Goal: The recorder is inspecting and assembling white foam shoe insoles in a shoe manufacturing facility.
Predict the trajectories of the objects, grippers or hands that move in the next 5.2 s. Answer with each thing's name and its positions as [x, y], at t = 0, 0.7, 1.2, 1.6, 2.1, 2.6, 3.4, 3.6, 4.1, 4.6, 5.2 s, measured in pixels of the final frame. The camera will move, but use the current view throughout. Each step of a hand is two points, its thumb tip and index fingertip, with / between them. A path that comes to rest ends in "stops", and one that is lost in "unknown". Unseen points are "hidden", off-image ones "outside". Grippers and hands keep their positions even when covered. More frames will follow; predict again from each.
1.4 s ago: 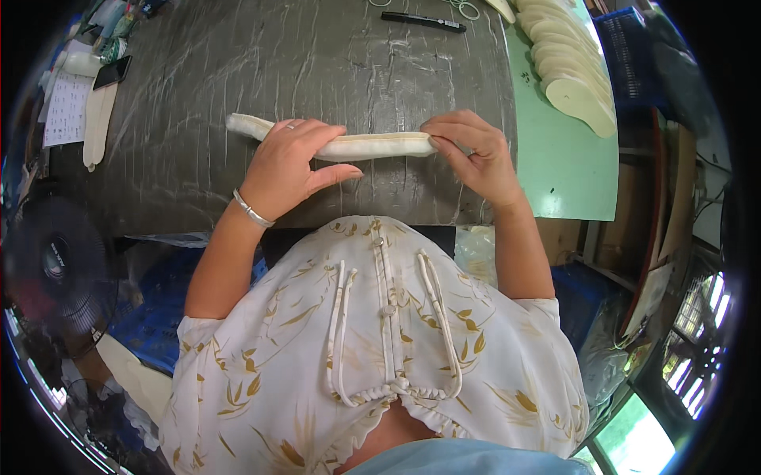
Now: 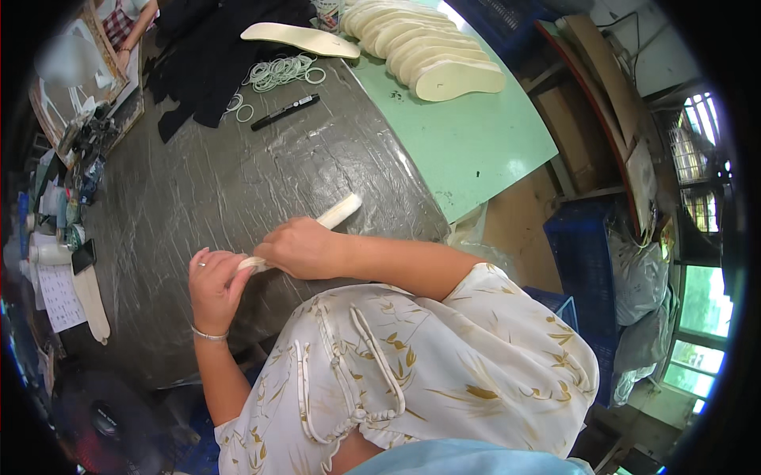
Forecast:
white fleece-lined insole pair: [307, 234] [385, 177] [467, 92] [466, 90] [474, 90] stops
single cream foam insole: [302, 38] [302, 38] [302, 38] [302, 38] [302, 38] [301, 31] outside outside [345, 77] [348, 97] [337, 91]
left hand: [247, 270]/[241, 260] [303, 199]/[314, 204] [309, 220]/[313, 217] [297, 217]/[298, 207] [239, 267]/[248, 265] [241, 310]/[246, 305] [256, 287]/[254, 280] [257, 288]/[255, 282] [256, 286]/[254, 280] [254, 288]/[253, 281] [245, 300]/[235, 290]
right hand: [273, 268]/[261, 247] [401, 193]/[384, 179] [476, 94]/[468, 86] [469, 94]/[466, 67] [374, 89]/[370, 89] [345, 41]/[342, 43] outside outside [423, 43]/[415, 44] [410, 71]/[405, 71] [409, 78]/[410, 69]

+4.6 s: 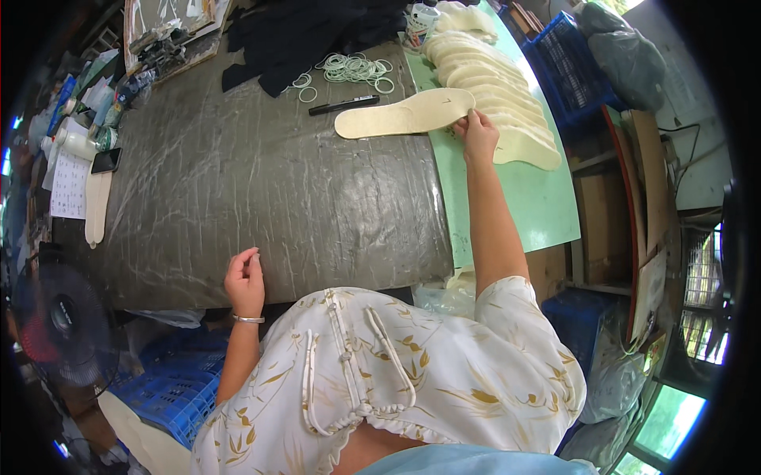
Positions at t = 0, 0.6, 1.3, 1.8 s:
left hand: [255, 257]/[255, 250] [241, 264]/[236, 251] [176, 411]/[166, 419] [170, 399]/[155, 401]
right hand: [472, 112]/[466, 110] [468, 118]/[472, 110] [322, 115]/[318, 104] [328, 187]/[323, 176]

